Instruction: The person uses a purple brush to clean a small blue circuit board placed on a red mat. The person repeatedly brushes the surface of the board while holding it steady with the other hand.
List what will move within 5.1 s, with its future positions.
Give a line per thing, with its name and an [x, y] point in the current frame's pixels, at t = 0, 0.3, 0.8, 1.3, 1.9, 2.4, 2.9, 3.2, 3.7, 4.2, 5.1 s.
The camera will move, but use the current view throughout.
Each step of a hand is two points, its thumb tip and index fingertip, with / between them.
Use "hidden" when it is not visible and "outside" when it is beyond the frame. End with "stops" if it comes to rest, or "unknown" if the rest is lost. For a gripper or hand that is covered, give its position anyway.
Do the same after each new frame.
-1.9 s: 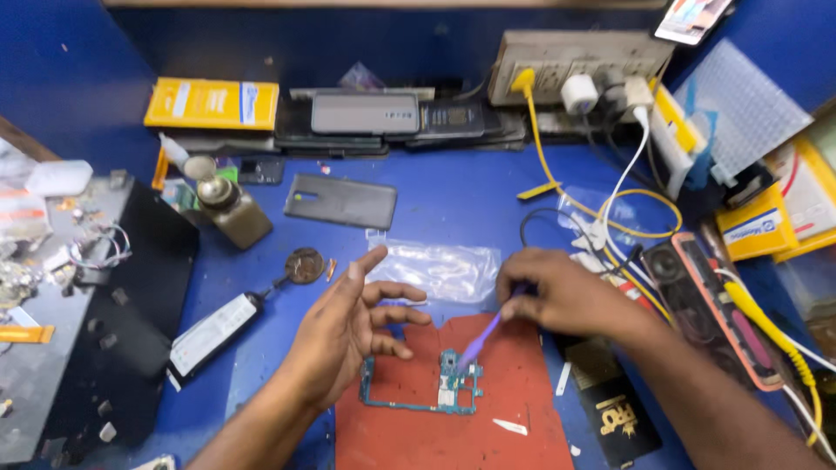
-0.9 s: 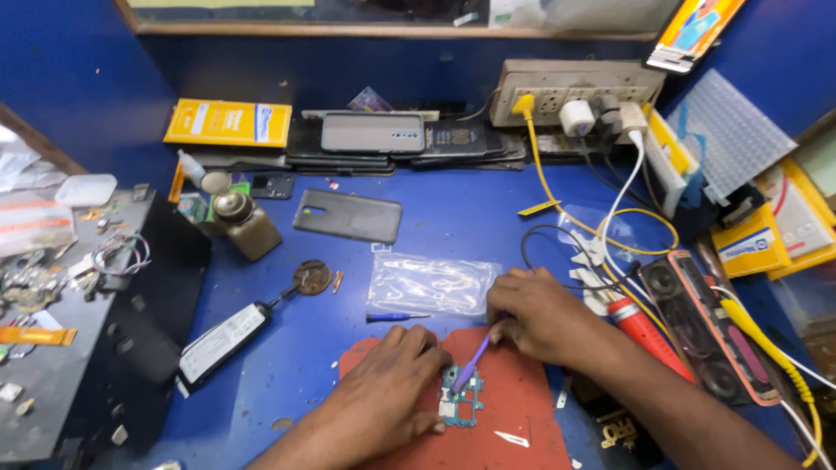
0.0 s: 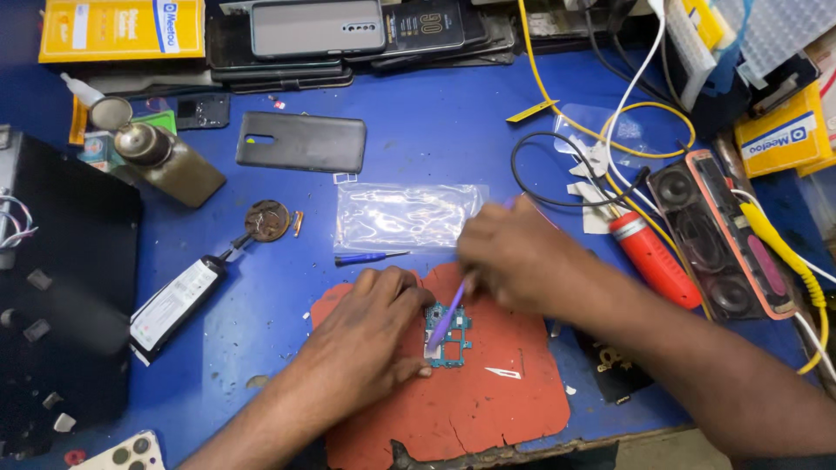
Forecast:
purple brush: [458, 298] [456, 299] [460, 276] [464, 268] [465, 294] [482, 270] [482, 278] [476, 281] [457, 300] [453, 290] [450, 297]
right hand: [479, 278]/[479, 271] [482, 279]/[480, 270] [477, 264]/[477, 258] [480, 262]/[473, 250] [483, 276]/[478, 262] [480, 263]/[481, 255] [485, 266]/[480, 267] [476, 278]/[478, 273] [478, 289]/[477, 276] [475, 275]/[473, 263] [469, 285]/[466, 272]

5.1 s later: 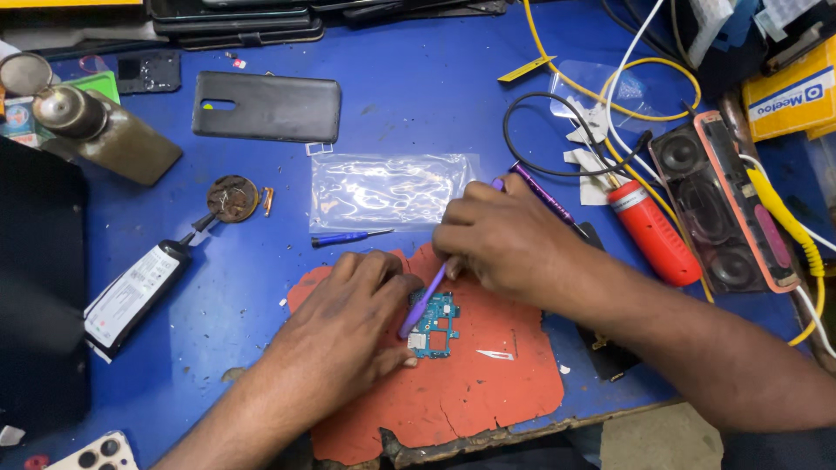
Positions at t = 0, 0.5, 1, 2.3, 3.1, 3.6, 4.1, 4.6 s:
purple brush: [440, 275] [436, 279] [445, 263] [447, 265] [446, 284] [459, 260] [467, 249] [449, 282]
right hand: [460, 262]/[458, 249] [463, 269]/[458, 255] [462, 253]/[459, 245] [468, 252]/[457, 251] [474, 262]/[465, 257] [470, 251]/[467, 247] [474, 244]/[472, 238] [476, 264]/[464, 255]

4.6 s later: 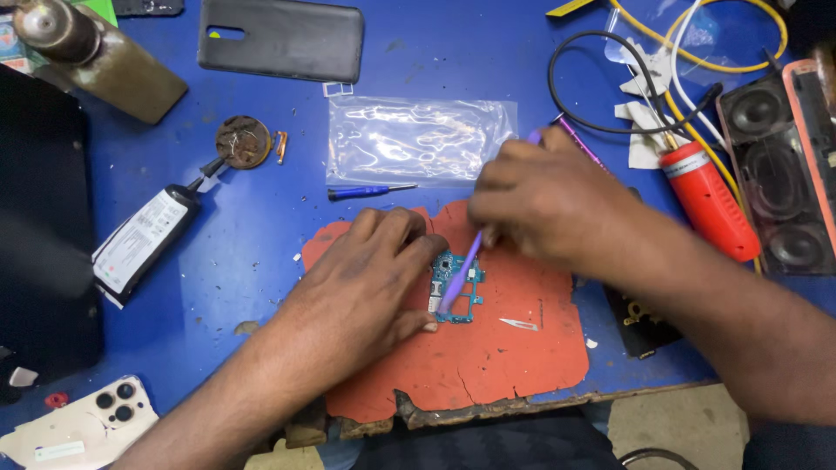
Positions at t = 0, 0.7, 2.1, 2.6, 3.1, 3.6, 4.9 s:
purple brush: [474, 248] [485, 205] [472, 227] [458, 255] [479, 218] [472, 231] [482, 215]
right hand: [505, 230]/[494, 220] [494, 201]/[494, 193] [493, 227]/[482, 221] [490, 232]/[475, 226] [492, 215]/[486, 211] [497, 224]/[481, 221] [491, 216]/[487, 209]

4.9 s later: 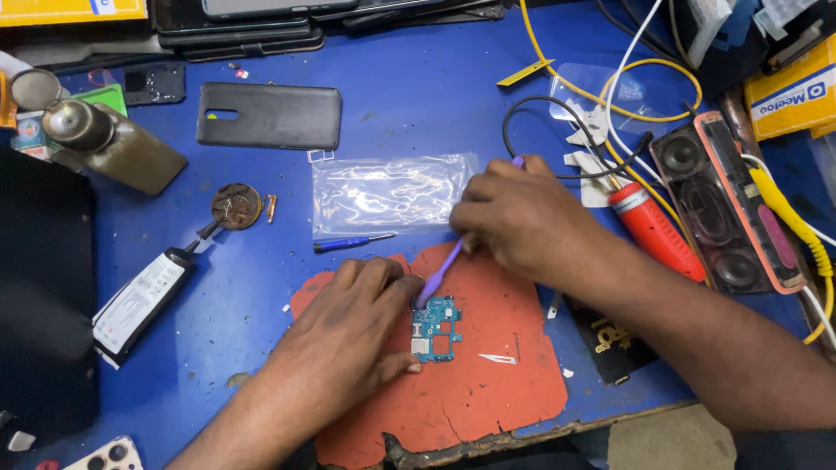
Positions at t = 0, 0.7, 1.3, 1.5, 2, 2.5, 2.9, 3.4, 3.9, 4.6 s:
purple brush: [455, 252] [441, 279] [448, 269] [457, 250] [442, 281] [450, 263] [438, 290] [448, 264] [450, 264] [456, 251]
right hand: [463, 252]/[459, 246] [466, 271]/[457, 262] [472, 261]/[460, 256] [461, 250]/[461, 243] [466, 266]/[459, 256] [475, 254]/[461, 249] [462, 271]/[453, 263] [469, 259]/[458, 255] [465, 261]/[454, 254] [471, 244]/[465, 243]

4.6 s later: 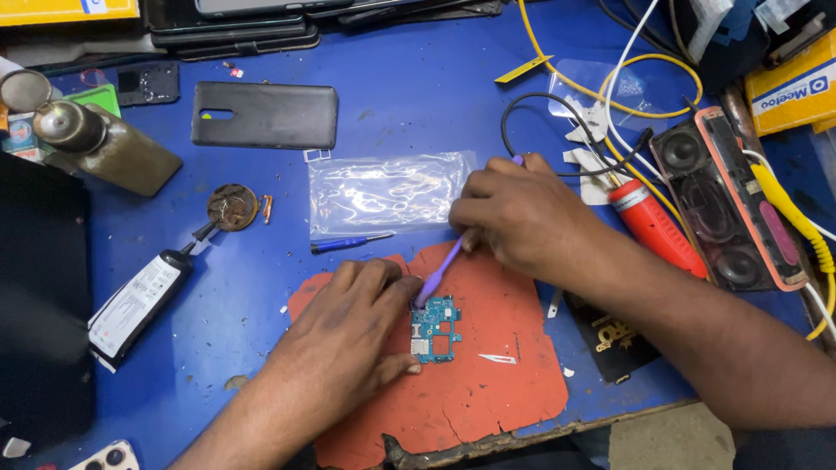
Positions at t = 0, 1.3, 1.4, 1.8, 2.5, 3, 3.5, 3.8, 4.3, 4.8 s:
purple brush: [455, 251] [448, 265] [439, 286] [449, 259] [452, 251] [441, 274] [435, 284] [434, 288] [449, 259] [452, 267]
right hand: [470, 243]/[463, 242] [474, 256]/[455, 251] [463, 269]/[450, 260] [460, 255]/[451, 246] [463, 249]/[457, 243] [462, 267]/[453, 264] [457, 265]/[453, 259] [454, 272]/[446, 260] [459, 256]/[451, 244] [466, 260]/[469, 250]

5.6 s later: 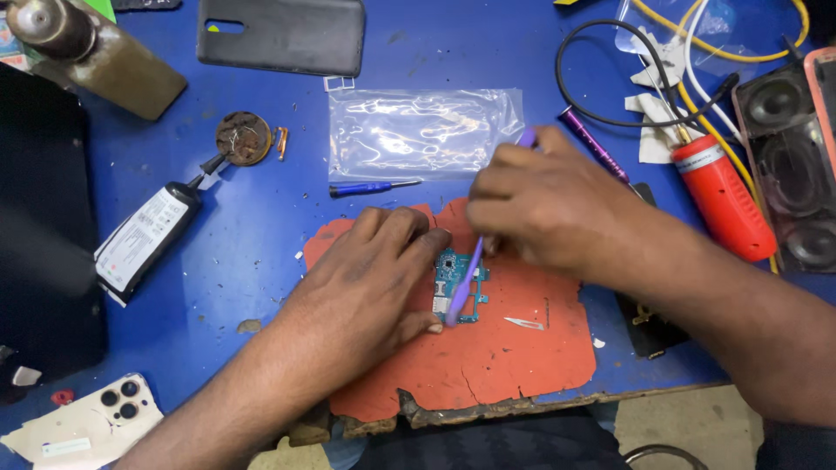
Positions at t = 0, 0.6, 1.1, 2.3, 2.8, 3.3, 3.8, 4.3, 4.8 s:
purple brush: [477, 253] [474, 248] [489, 227] [519, 197] [494, 204] [473, 229] [493, 211] [502, 207] [477, 222]
left hand: [430, 331]/[443, 231] [435, 333]/[445, 231] [426, 335]/[446, 238] [424, 322]/[427, 234] [435, 329]/[428, 242] [434, 332]/[430, 240] [433, 331]/[428, 240] [425, 335]/[427, 242] [349, 219]/[378, 207]
right hand: [517, 228]/[500, 218] [519, 221]/[501, 213] [508, 219]/[497, 209] [529, 204]/[521, 182] [510, 210]/[508, 191] [507, 226]/[509, 206] [507, 214]/[505, 197] [510, 217]/[509, 197] [513, 233]/[508, 211]

